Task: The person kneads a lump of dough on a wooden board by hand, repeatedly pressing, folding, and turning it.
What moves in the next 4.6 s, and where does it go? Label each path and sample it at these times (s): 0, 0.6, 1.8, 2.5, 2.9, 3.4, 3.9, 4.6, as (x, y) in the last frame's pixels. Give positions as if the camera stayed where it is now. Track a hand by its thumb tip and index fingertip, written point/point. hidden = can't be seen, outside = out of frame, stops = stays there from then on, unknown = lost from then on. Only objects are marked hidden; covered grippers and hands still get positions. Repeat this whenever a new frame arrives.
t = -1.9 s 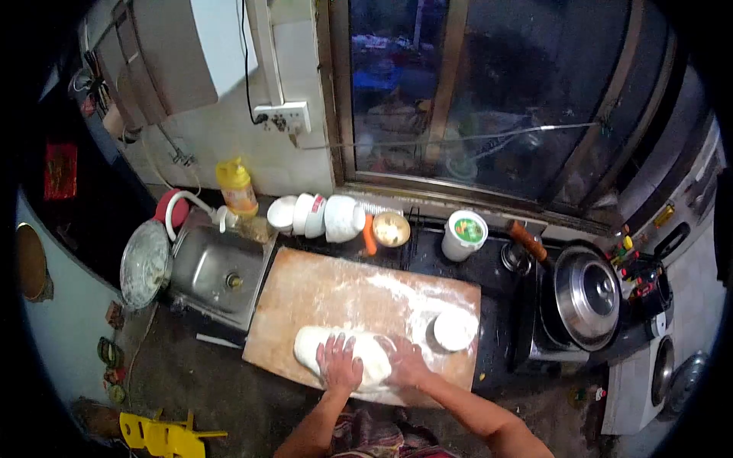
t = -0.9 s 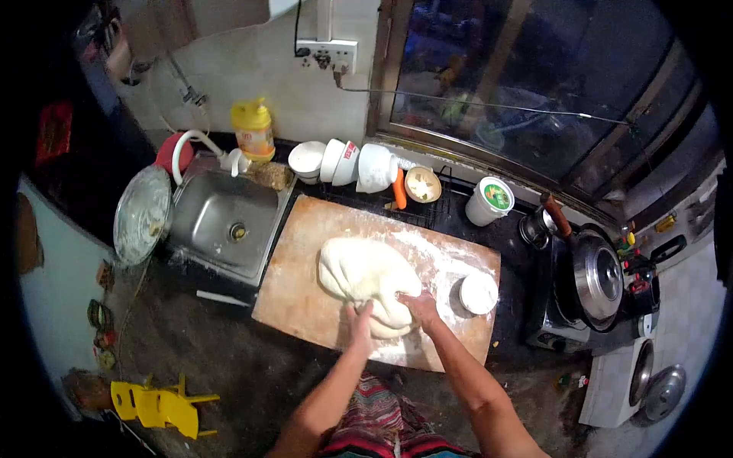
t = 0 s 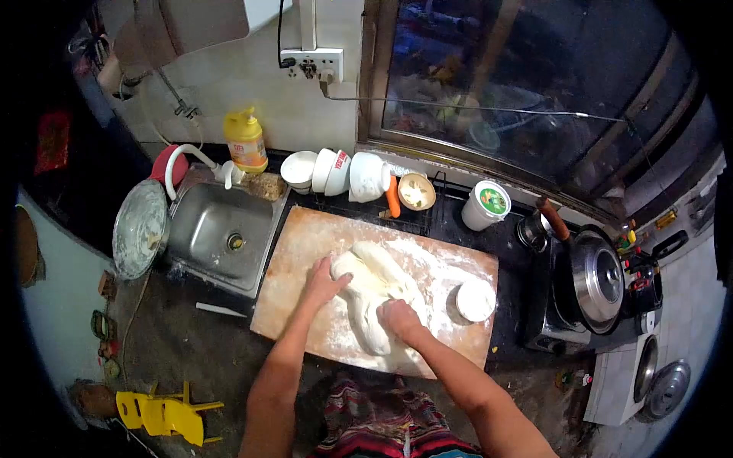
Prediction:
large lump of white dough: (376, 293) (381, 283) (374, 269) (385, 328) (380, 300) (374, 279) (380, 317) (369, 281)
left hand: (347, 276)/(331, 255) (373, 268)/(375, 265) (367, 235)/(360, 235) (392, 330)/(383, 312) (384, 292)/(374, 273) (379, 248)/(372, 245) (365, 339)/(365, 338) (367, 282)/(365, 276)
right hand: (382, 313)/(386, 315) (382, 313)/(383, 316) (387, 248)/(399, 238) (409, 331)/(409, 312) (395, 288)/(398, 270) (395, 251)/(399, 245) (414, 351)/(408, 322) (401, 313)/(410, 285)

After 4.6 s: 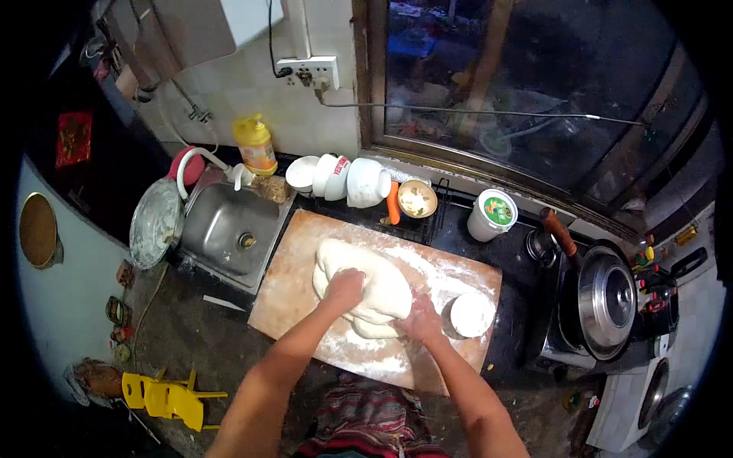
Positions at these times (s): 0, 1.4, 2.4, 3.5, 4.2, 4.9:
large lump of white dough: (363, 286) (381, 299) (377, 328) (369, 318) (359, 299) (359, 313)
left hand: (360, 288)/(359, 282) (378, 259)/(381, 232) (379, 335)/(373, 313) (376, 294)/(367, 284) (361, 270)/(353, 259) (376, 300)/(364, 287)
right hand: (393, 322)/(406, 294) (382, 300)/(382, 304) (390, 361)/(381, 316) (387, 357)/(380, 336) (375, 300)/(381, 266) (365, 361)/(363, 342)

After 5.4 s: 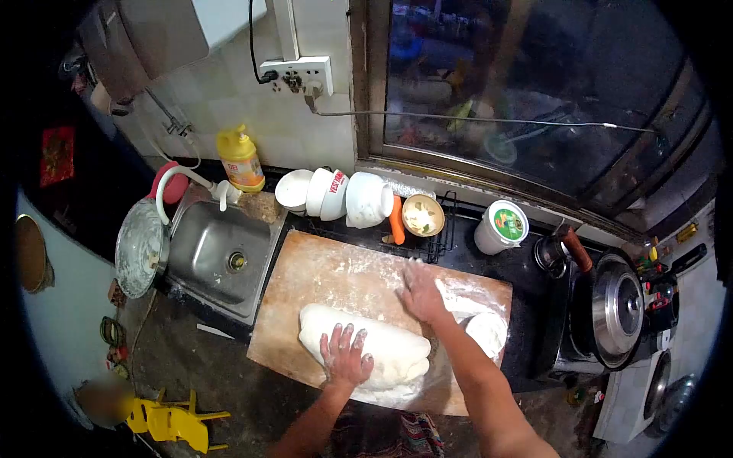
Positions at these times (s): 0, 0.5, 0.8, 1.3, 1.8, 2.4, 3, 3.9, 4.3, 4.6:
large lump of white dough: (364, 348) (362, 346) (364, 330) (368, 306) (356, 352) (359, 307) (363, 312) (360, 324) (374, 332) (369, 326)
left hand: (369, 355)/(363, 332) (370, 352)/(364, 330) (385, 319)/(378, 301) (390, 266)/(385, 269) (383, 363)/(375, 346) (392, 268)/(386, 268) (397, 375)/(371, 357) (365, 330)/(361, 323) (422, 361)/(415, 343) (345, 321)/(330, 286)
right hand: (399, 294)/(402, 275) (357, 315)/(355, 310) (386, 332)/(393, 313) (397, 285)/(403, 280) (392, 399)/(398, 358) (391, 319)/(417, 298) (413, 380)/(421, 361) (395, 360)/(404, 346) (415, 371)/(421, 359) (372, 349)/(380, 348)

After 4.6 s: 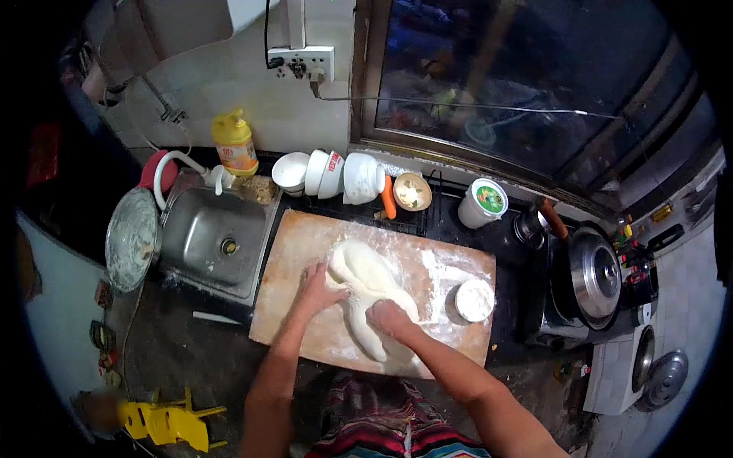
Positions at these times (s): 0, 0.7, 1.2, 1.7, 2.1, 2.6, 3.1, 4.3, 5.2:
large lump of white dough: (369, 295) (370, 304) (386, 331) (373, 278) (366, 279) (385, 328) (376, 305) (364, 332) (358, 286)
left hand: (346, 291)/(330, 259) (371, 317)/(374, 303) (387, 331)/(376, 311) (371, 260)/(361, 252) (361, 231)/(355, 238) (388, 323)/(378, 311) (373, 295)/(365, 278) (389, 340)/(383, 326) (336, 312)/(332, 313)
right hand: (372, 318)/(379, 317) (391, 296)/(388, 299) (388, 336)/(389, 317) (376, 263)/(382, 248) (372, 238)/(379, 234) (403, 340)/(401, 325) (384, 287)/(384, 272) (405, 363)/(400, 310) (383, 289)/(402, 274)

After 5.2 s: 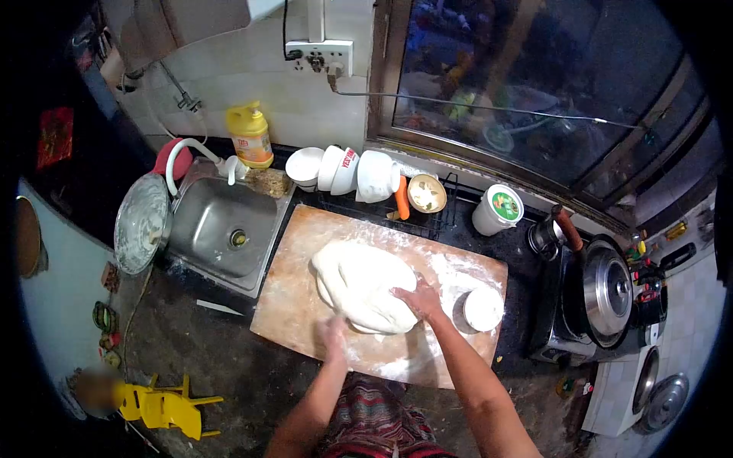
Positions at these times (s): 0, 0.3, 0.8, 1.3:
large lump of white dough: (365, 286) (366, 298) (397, 300) (396, 286)
left hand: (340, 311)/(336, 311) (362, 304)/(346, 288) (394, 318)/(394, 309) (393, 251)/(393, 229)
right hand: (391, 290)/(411, 276) (390, 314)/(377, 319) (406, 322)/(412, 325) (396, 280)/(397, 285)

